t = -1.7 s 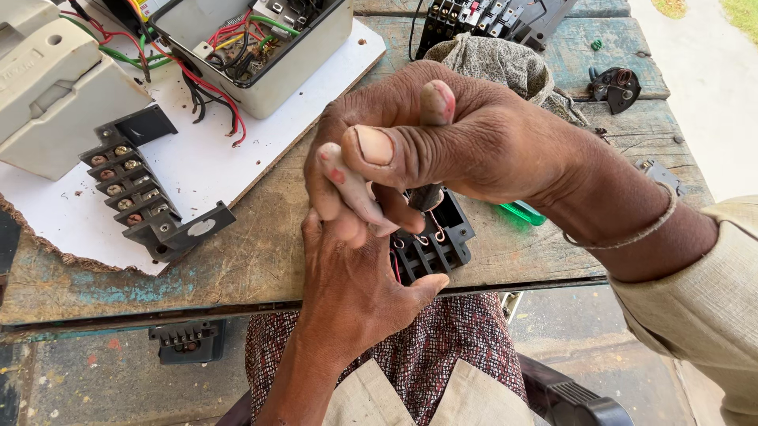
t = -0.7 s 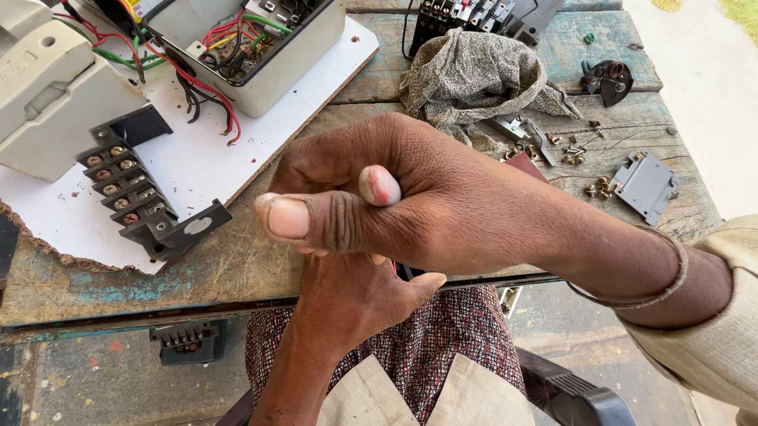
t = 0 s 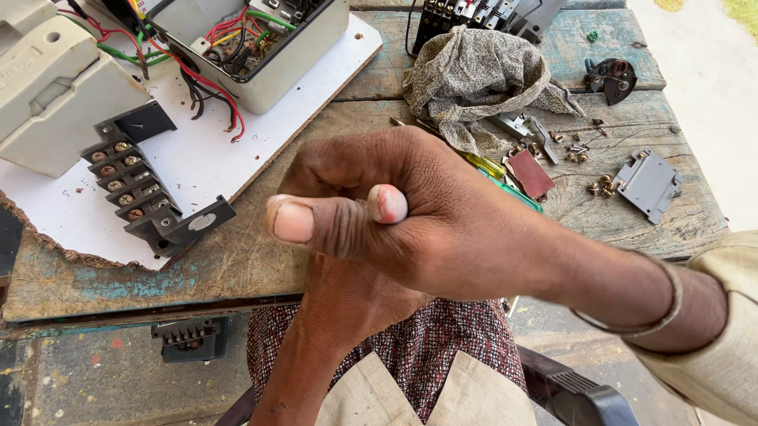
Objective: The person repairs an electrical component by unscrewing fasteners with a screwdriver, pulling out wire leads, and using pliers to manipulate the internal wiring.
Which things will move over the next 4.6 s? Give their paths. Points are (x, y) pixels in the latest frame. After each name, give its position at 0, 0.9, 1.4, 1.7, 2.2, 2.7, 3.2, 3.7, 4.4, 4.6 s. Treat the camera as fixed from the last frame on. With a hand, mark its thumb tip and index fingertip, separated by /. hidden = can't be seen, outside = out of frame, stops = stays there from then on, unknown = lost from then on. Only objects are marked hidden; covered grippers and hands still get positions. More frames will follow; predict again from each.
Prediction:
pliers with pink and black-taped handles: (386, 206) (470, 150) (438, 160) (402, 178) (387, 186) (405, 164) (429, 184) (425, 189) (438, 141) (437, 145)
left hand: (446, 272)/(412, 177) (445, 290)/(395, 189) (438, 286)/(387, 202) (436, 284)/(375, 173) (420, 284)/(369, 167) (422, 284)/(374, 200) (432, 288)/(380, 192) (429, 284)/(389, 206) (434, 280)/(394, 203) (435, 284)/(396, 203)
right hand: (261, 221)/(301, 237) (598, 19)/(442, 19) (530, 63)/(401, 104) (457, 126)/(365, 159) (435, 160)/(351, 164) (450, 77)/(369, 127) (497, 93)/(428, 197) (475, 153)/(409, 201) (511, 6)/(446, 129) (511, 33)/(444, 140)

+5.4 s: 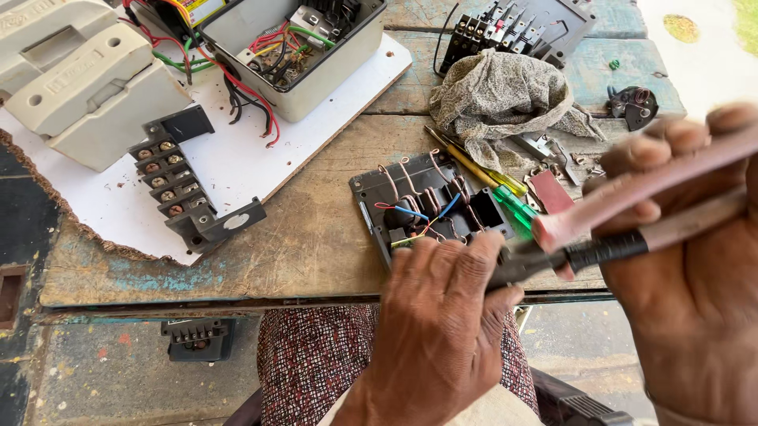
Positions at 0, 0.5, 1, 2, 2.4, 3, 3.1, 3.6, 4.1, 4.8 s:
pliers with pink and black-taped handles: (580, 237) (566, 300) (575, 309) (527, 228) (528, 219) (537, 224) (560, 242) (556, 306) (550, 286) (546, 291)
black relay block with copper leads and blue wires: (428, 218) (428, 218) (429, 219) (438, 230) (437, 228) (442, 228) (439, 221) (426, 224) stops
left hand: (511, 296)/(491, 247) (521, 322)/(507, 313) (440, 290)/(436, 227) (431, 257)/(439, 249) (439, 240)/(452, 243) (425, 239)/(467, 208) (442, 277)/(449, 190) (465, 311)/(422, 189) (463, 311)/(415, 191) (454, 308)/(420, 194)
right hand: (743, 165)/(708, 175) (568, 324)/(575, 245) (581, 349)/(566, 338) (483, 284)/(524, 237) (479, 278)/(522, 232) (515, 264)/(526, 243) (542, 278)/(556, 266) (561, 352)/(570, 344) (575, 337)/(614, 352) (573, 344)/(571, 322)

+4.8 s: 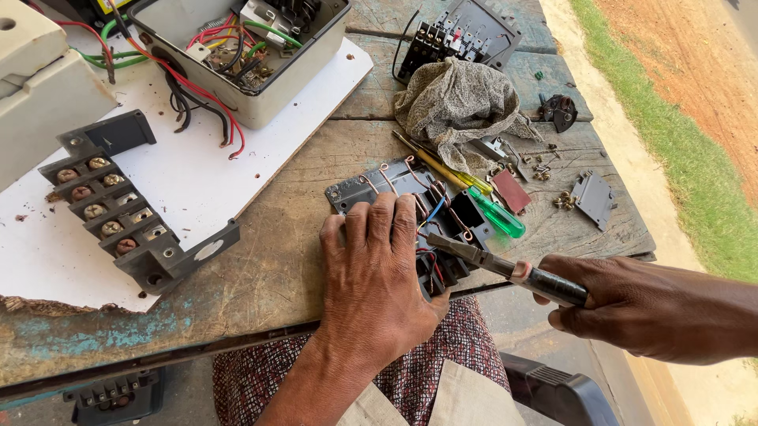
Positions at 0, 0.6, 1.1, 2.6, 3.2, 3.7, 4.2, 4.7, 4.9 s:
pliers with pink and black-taped handles: (519, 272) (520, 247) (523, 247) (533, 240) (526, 252) (524, 227) (544, 249) (549, 288) (541, 290)
black relay block with copper leads and blue wires: (407, 225) (421, 223) (422, 225) (426, 225) (417, 228) (426, 231) stops
left hand: (447, 301)/(407, 193) (451, 301)/(411, 192) (454, 301)/(413, 194) (456, 300)/(416, 192) (456, 301)/(412, 197) (456, 306)/(417, 199) (464, 319)/(434, 212) (422, 251)/(435, 245) (420, 254)/(432, 248)
right hand: (552, 316)/(540, 296) (574, 276)/(562, 279) (565, 282)/(569, 271) (577, 272)/(554, 250) (596, 285)/(575, 267) (600, 231)/(579, 219) (585, 285)/(566, 258) (573, 321)/(557, 290) (569, 325)/(554, 294)

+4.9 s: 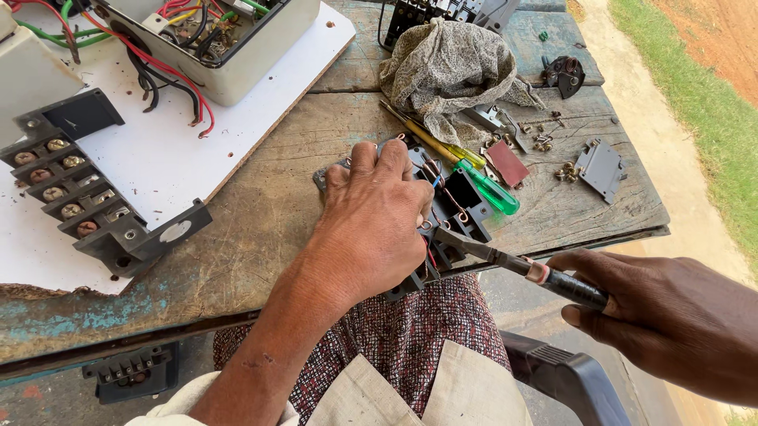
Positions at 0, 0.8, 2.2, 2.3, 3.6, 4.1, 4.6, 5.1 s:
pliers with pink and black-taped handles: (535, 272) (519, 275) (530, 271) (530, 273) (518, 300) (506, 303) (507, 296) (510, 295)
left hand: (401, 235)/(414, 229) (410, 237)/(417, 224) (456, 287)/(422, 220) (458, 285)/(422, 220) (471, 277)/(424, 217) stops
right hand: (562, 309)/(550, 276) (544, 319)/(550, 292) (569, 320)/(566, 275) (562, 318)/(565, 276) (520, 346)/(528, 332) (505, 354)/(518, 340) (511, 346)/(518, 331) (518, 339)/(521, 329)

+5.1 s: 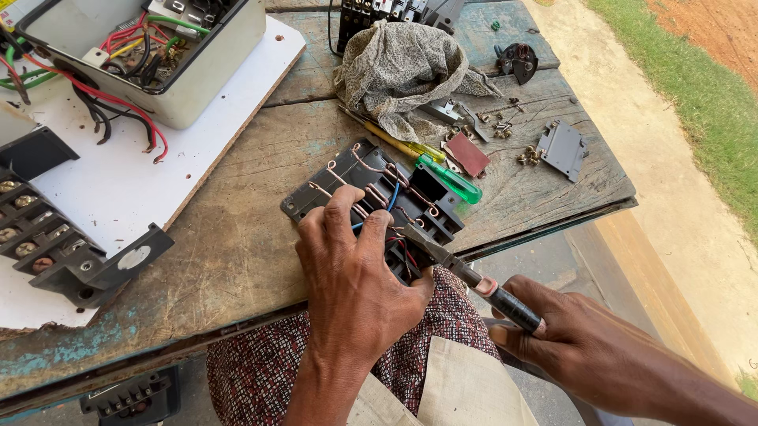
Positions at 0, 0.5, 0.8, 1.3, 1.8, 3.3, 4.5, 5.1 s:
pliers with pink and black-taped handles: (484, 285) (485, 287) (509, 300) (529, 250) (516, 224) (494, 243) (486, 245) (488, 248)
black relay block with copper leads and blue wires: (373, 212) (374, 211) (390, 220) (411, 218) (406, 218) (398, 218) (386, 220) (386, 222)
left hand: (438, 269)/(384, 221) (434, 279)/(380, 217) (404, 246)/(400, 225) (403, 241)/(414, 232) (407, 241)/(405, 241) (401, 230)/(415, 221) (319, 235)/(341, 189) (329, 208)/(339, 198)
right hand: (494, 328)/(501, 317) (493, 328)/(503, 302) (506, 338)/(510, 307) (514, 290)/(510, 262) (473, 265)/(492, 216) (450, 267)/(482, 229) stops

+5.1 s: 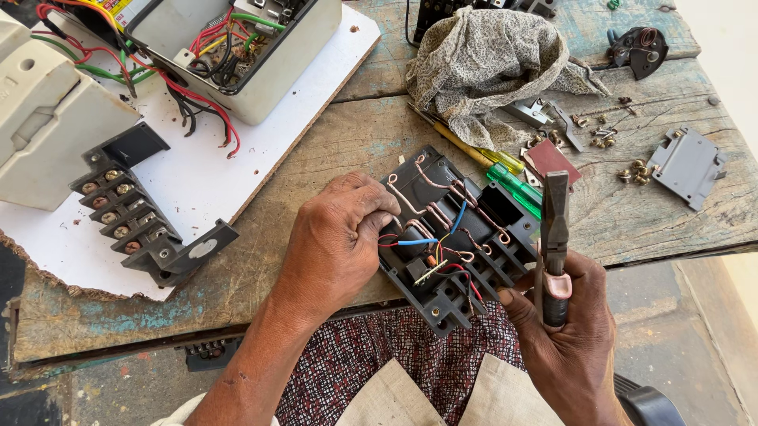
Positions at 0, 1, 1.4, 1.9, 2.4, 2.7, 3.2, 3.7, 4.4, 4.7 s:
pliers with pink and black-taped handles: (554, 279) (551, 271) (550, 269) (544, 268) (544, 267) (545, 267) (549, 262) (560, 251) stops
left hand: (382, 217)/(392, 209) (393, 224)/(404, 207) (388, 231)/(402, 204) (458, 272)/(454, 241) (440, 285)/(454, 241) (440, 281)/(455, 240) (440, 279)/(456, 242) (433, 268)/(451, 242) (434, 281)/(450, 255) (445, 287)/(460, 261)
right hand: (504, 293)/(545, 257) (503, 290)/(542, 253) (503, 287)/(545, 253) (497, 286)/(536, 253) (499, 286)/(538, 253) (499, 284)/(539, 253) (496, 289)/(531, 250) (507, 283)/(533, 242) stops

